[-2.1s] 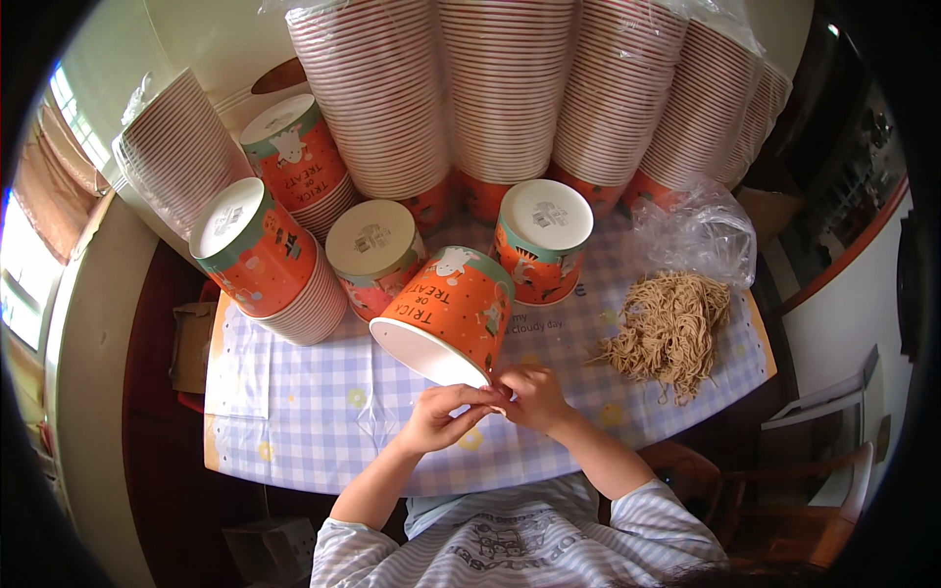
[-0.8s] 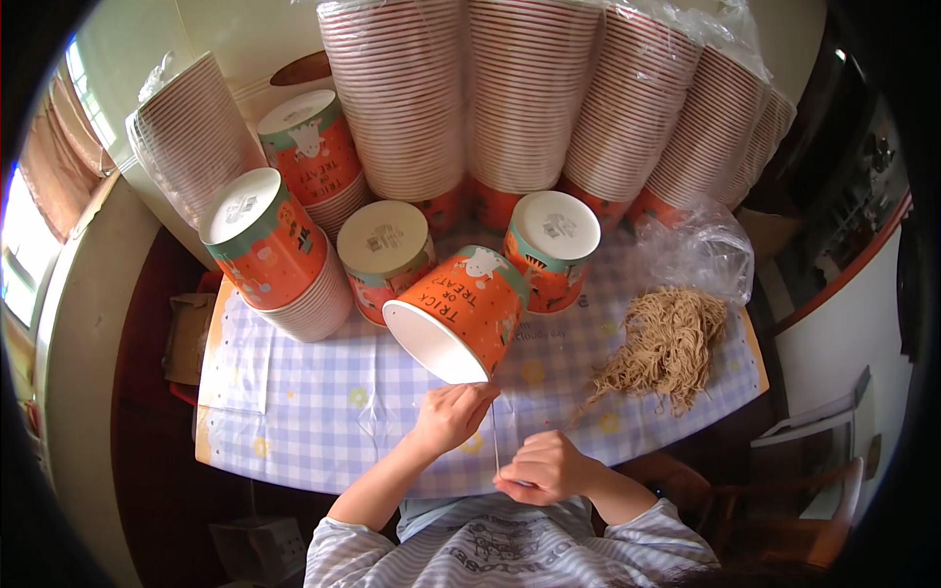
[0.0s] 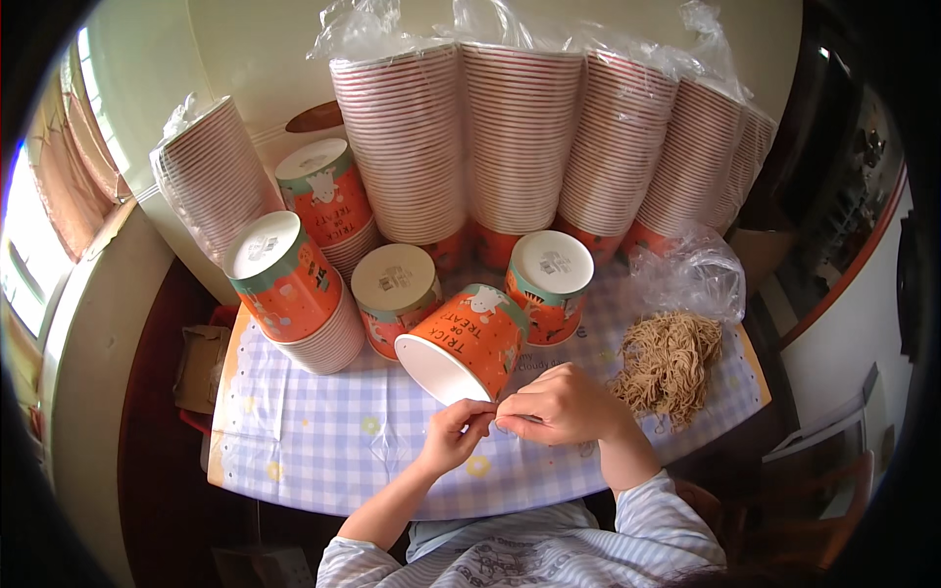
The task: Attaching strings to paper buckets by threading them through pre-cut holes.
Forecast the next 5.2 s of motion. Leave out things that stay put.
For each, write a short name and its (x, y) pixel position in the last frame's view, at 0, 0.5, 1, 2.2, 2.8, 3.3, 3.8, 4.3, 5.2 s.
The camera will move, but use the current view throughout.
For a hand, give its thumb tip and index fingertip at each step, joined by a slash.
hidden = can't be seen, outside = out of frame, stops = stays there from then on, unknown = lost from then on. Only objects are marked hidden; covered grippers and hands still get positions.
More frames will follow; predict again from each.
left hand: (488, 417)/(491, 410) (493, 424)/(496, 422) (471, 406)/(478, 402) (474, 406)/(472, 404) (490, 416)/(483, 412) (480, 403)/(480, 408) (493, 424)/(494, 416) (482, 416)/(490, 408) (492, 420)/(491, 414)
right hand: (506, 422)/(514, 418) (498, 383)/(502, 381) (494, 409)/(496, 395) (487, 465)/(488, 455) (498, 424)/(495, 399) (504, 418)/(505, 410) unknown

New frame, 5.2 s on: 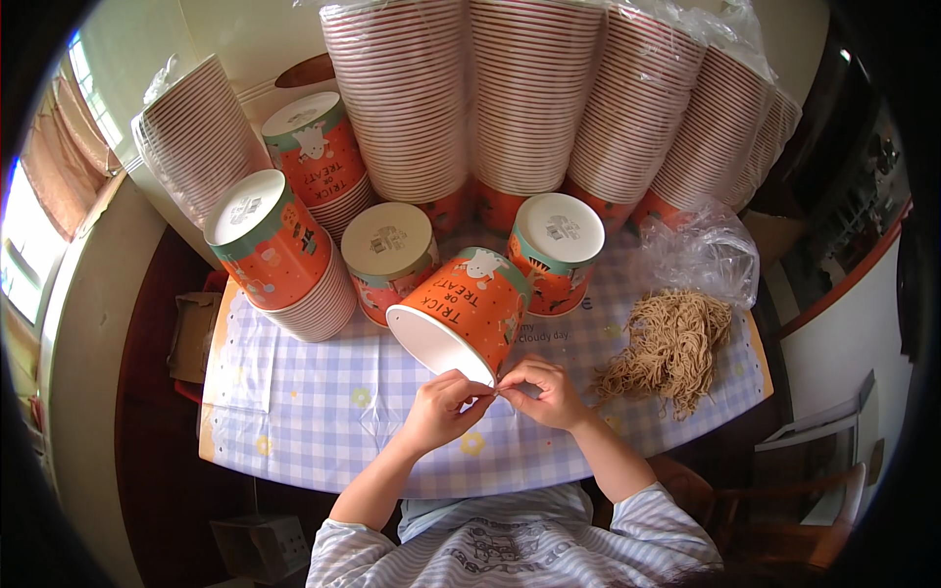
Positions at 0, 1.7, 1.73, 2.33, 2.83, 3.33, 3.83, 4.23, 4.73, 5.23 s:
left hand: (488, 399)/(487, 393) (483, 407)/(488, 394) (482, 405)/(486, 394) (467, 398)/(466, 389) (481, 401)/(482, 398) (482, 397)/(483, 392) (482, 392)/(479, 387) (477, 396)/(476, 393) (486, 424)/(493, 412) (483, 402)/(488, 402)
right hand: (503, 393)/(503, 386) (503, 393)/(505, 388) (502, 394)/(504, 388) (494, 395)/(496, 389) (500, 395)/(505, 390) (498, 392)/(499, 387) (495, 394)/(497, 388) (499, 392)/(501, 387) (502, 411)/(504, 408) (502, 401)/(504, 396)

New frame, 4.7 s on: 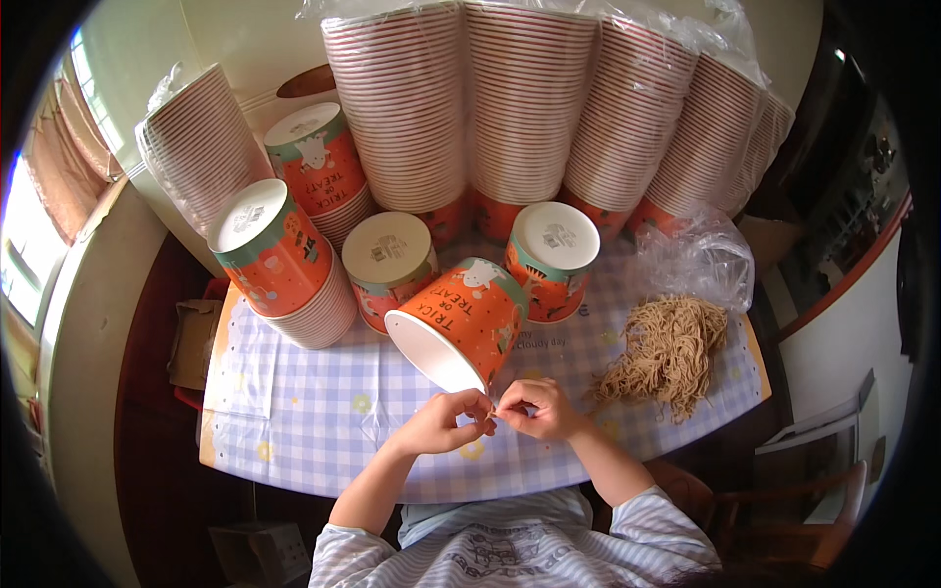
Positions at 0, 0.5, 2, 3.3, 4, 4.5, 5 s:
left hand: (485, 429)/(492, 417) (482, 407)/(487, 407) (481, 406)/(484, 402) (487, 417)/(491, 416) (482, 415)/(486, 411) stops

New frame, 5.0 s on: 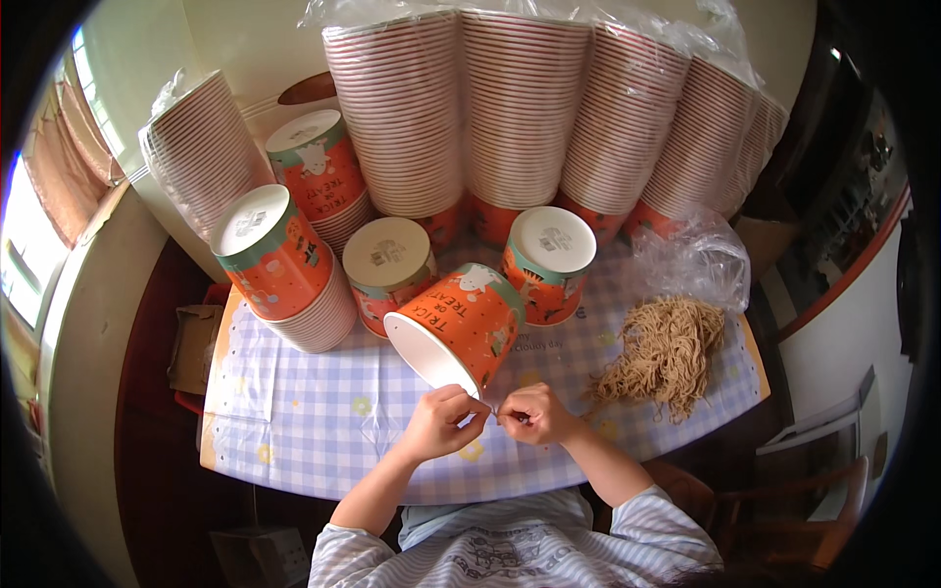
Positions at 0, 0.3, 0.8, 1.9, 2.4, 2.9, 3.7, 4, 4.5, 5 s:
orange Halloween paper bucket: (454, 326) (457, 328) (463, 331) (479, 343) (475, 341) (492, 339) (492, 332) (490, 341) (493, 358) (506, 342)
tan twine string: (493, 412) (495, 424) (512, 446) (519, 465) (513, 476) (494, 476) (489, 480) (505, 475) (535, 477) (552, 486)
left hand: (478, 413)/(478, 411) (478, 423)/(485, 418) (509, 463)/(517, 458) (515, 424)/(522, 426) (501, 410)/(505, 408) (471, 406)/(478, 403) (468, 399)/(477, 398) (458, 421)/(461, 414) (425, 377)/(421, 356) (468, 311)/(471, 316)
right hand: (503, 418)/(508, 418) (507, 436)/(503, 434) (518, 469)/(514, 469) (523, 494)/(526, 497) (530, 528)/(536, 530) (517, 526)/(517, 528) (506, 539)/(511, 539) (539, 549)/(551, 544) (615, 564)/(595, 566) (624, 554)/(595, 565)

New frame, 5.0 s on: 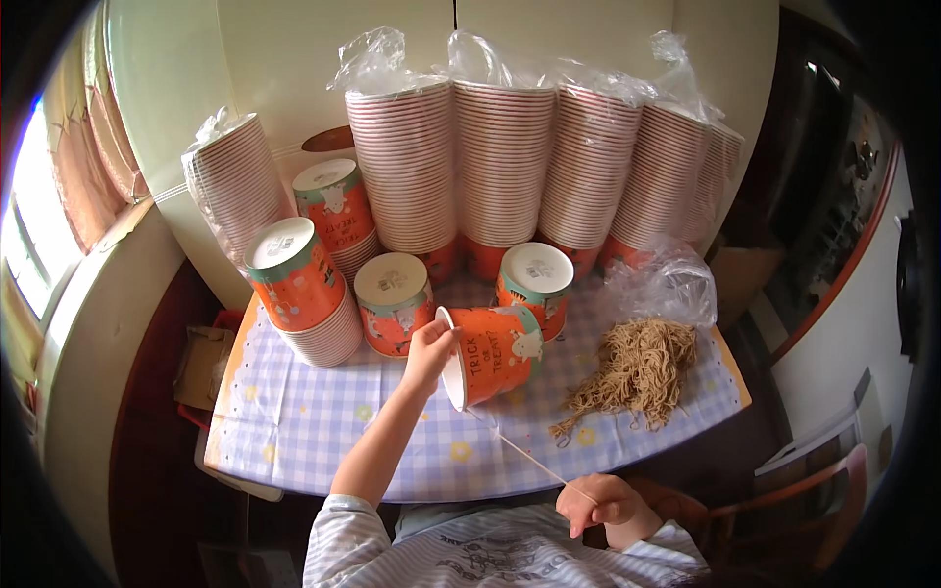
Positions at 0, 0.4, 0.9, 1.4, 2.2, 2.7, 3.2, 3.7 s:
orange Halloween paper bucket: (490, 354) (472, 314) (477, 339) (477, 344) (483, 330) (482, 341) (490, 333) (486, 334)
tan twine string: (526, 456) (479, 492) (496, 444) (497, 418) (524, 385) (526, 339) (520, 311) (490, 314)
left hand: (458, 328)/(460, 333) (498, 369)/(484, 356) (515, 382)/(520, 375) (530, 401)/(529, 388) (471, 404)/(454, 396) (468, 361)/(462, 359) (479, 353)/(480, 347) (474, 353)/(477, 344)
right hand: (597, 518)/(573, 533) (482, 553)/(469, 558) (510, 445)/(479, 460) (519, 407)/(497, 402) (540, 361)/(519, 354) (540, 316)/(516, 316) (531, 292)/(512, 298) (493, 310)/(485, 308)

